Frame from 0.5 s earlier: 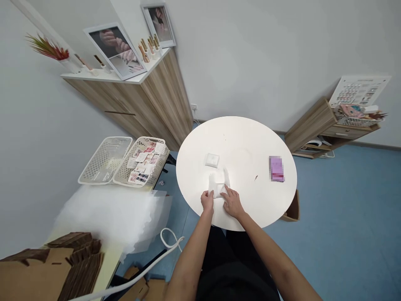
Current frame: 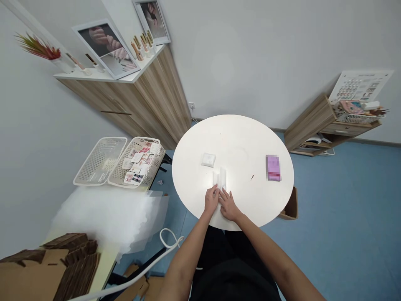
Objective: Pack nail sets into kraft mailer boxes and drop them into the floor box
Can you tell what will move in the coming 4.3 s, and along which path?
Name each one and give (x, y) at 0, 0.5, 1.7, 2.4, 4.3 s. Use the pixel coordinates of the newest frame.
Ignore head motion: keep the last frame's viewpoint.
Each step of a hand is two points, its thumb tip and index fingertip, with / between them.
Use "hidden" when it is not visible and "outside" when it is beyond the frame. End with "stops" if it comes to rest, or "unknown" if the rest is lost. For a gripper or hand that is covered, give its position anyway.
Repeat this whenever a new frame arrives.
white foam-wrapped nail set: (219, 184) (220, 183) (219, 176) (222, 163) (222, 156)
kraft mailer box: (30, 278) (30, 278) hidden hidden outside
left hand: (218, 190)/(220, 186) (217, 201)/(223, 189) (218, 189)/(220, 179) (218, 174)/(222, 163) outside
right hand: (224, 207)/(215, 196) (225, 201)/(218, 192) (224, 173)/(222, 169) (227, 166)/(224, 159) unknown

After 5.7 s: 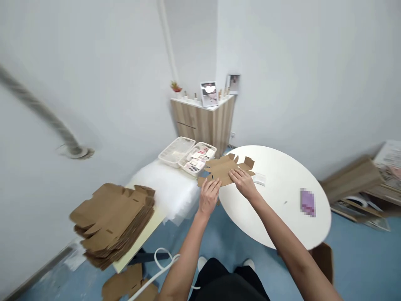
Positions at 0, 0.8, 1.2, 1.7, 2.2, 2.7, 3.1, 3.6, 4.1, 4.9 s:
kraft mailer box: (224, 171) (262, 201) (261, 198) (260, 196) (257, 196) (259, 197) stops
left hand: (217, 189)/(224, 182) (248, 214)/(253, 214) (257, 212)/(261, 212) (257, 213)/(260, 216) (258, 211)/(258, 215) (258, 212)/(261, 194) (259, 212)/(261, 195) (255, 215)/(261, 198) (254, 217)/(260, 197) (256, 219)/(262, 198)
right hand: (234, 179)/(226, 173) (269, 221)/(265, 220) (268, 216)/(266, 217) (274, 196)/(278, 194) (273, 195)/(271, 195) (275, 198)/(273, 197) (275, 211)/(278, 208) (274, 215)/(270, 208) (283, 209)/(278, 215) (274, 213)/(273, 212)

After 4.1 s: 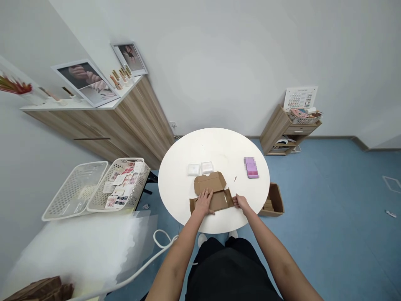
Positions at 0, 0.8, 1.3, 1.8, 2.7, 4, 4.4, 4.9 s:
kraft mailer box: (212, 194) (213, 194) (215, 194) (212, 194) (214, 193) (190, 197) (189, 198) (194, 190)
left hand: (213, 215)/(213, 191) (215, 216)/(214, 191) (216, 215)/(214, 191) (198, 213)/(199, 198) (205, 199)/(203, 199) (199, 215)/(188, 198) (199, 215)/(188, 198) (202, 206)/(192, 187)
right hand: (234, 193)/(232, 199) (229, 200)/(228, 199) (223, 211)/(216, 191) (222, 213)/(217, 190) (221, 213)/(216, 190) (191, 169)/(195, 165) (187, 169)/(189, 167) (197, 171)/(199, 170)

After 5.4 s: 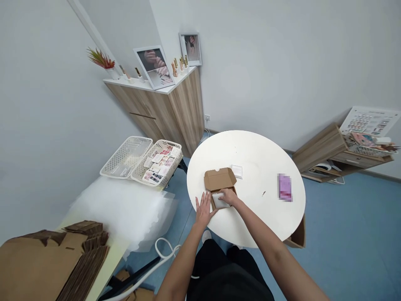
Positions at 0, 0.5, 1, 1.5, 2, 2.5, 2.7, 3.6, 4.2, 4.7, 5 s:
white foam-wrapped nail set: (237, 171) (237, 171) (237, 170) (236, 171) (234, 188) (244, 204) (258, 214) (278, 220) (279, 221) (279, 221) hidden
white foam-wrapped nail set: (220, 200) (218, 200) (219, 197) (217, 191) (225, 196) (233, 205) (247, 209) (268, 211) (272, 212) (272, 212) hidden
kraft mailer box: (221, 189) (223, 189) (220, 186) (217, 181) (226, 184) (242, 195) (256, 201) (279, 207) (280, 206) (281, 215) (275, 220)
left hand: (216, 207)/(211, 192) (219, 206)/(216, 193) (218, 203)/(217, 194) (216, 198)/(214, 188) (225, 203)/(223, 193) (237, 213)/(238, 202) (248, 218)/(251, 208) (267, 223)/(274, 213) (273, 190)/(272, 188) (269, 203)/(276, 198) (259, 216)/(273, 207)
right hand: (220, 198)/(219, 193) (222, 200)/(222, 197) (239, 172)/(240, 172) (237, 170)/(240, 169) (237, 188)/(238, 181) (250, 206)/(251, 199) (263, 217)/(266, 211) (288, 225)/(286, 219) (301, 207)/(298, 206) (298, 228)/(300, 216) (289, 245)/(289, 227)

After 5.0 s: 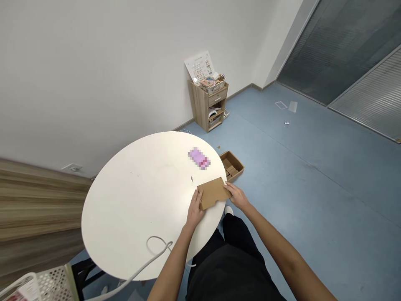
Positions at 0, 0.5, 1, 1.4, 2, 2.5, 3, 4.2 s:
kraft mailer box: (212, 193) (213, 195) (209, 190) (207, 187) (207, 189) (207, 189) (252, 156) (232, 169)
left hand: (203, 205)/(203, 189) (206, 211)/(203, 197) (198, 200)/(196, 194) (193, 187)/(194, 189) (196, 199)/(195, 191) (197, 197)/(197, 188) (247, 163)/(244, 157) (231, 171)/(227, 170)
right hand: (232, 195)/(222, 185) (231, 203)/(224, 189) (225, 189)/(220, 182) (216, 180)/(214, 181) (221, 187)/(215, 178) (220, 188)/(213, 180) (263, 152)/(257, 147) (228, 166)/(225, 164)

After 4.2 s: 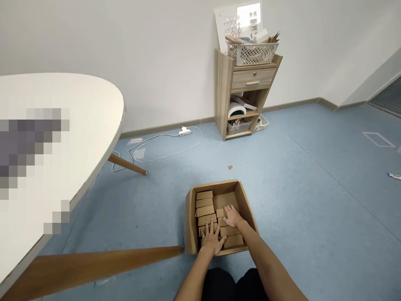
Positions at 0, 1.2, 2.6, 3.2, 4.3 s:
right hand: (224, 217)/(222, 207) outside unknown

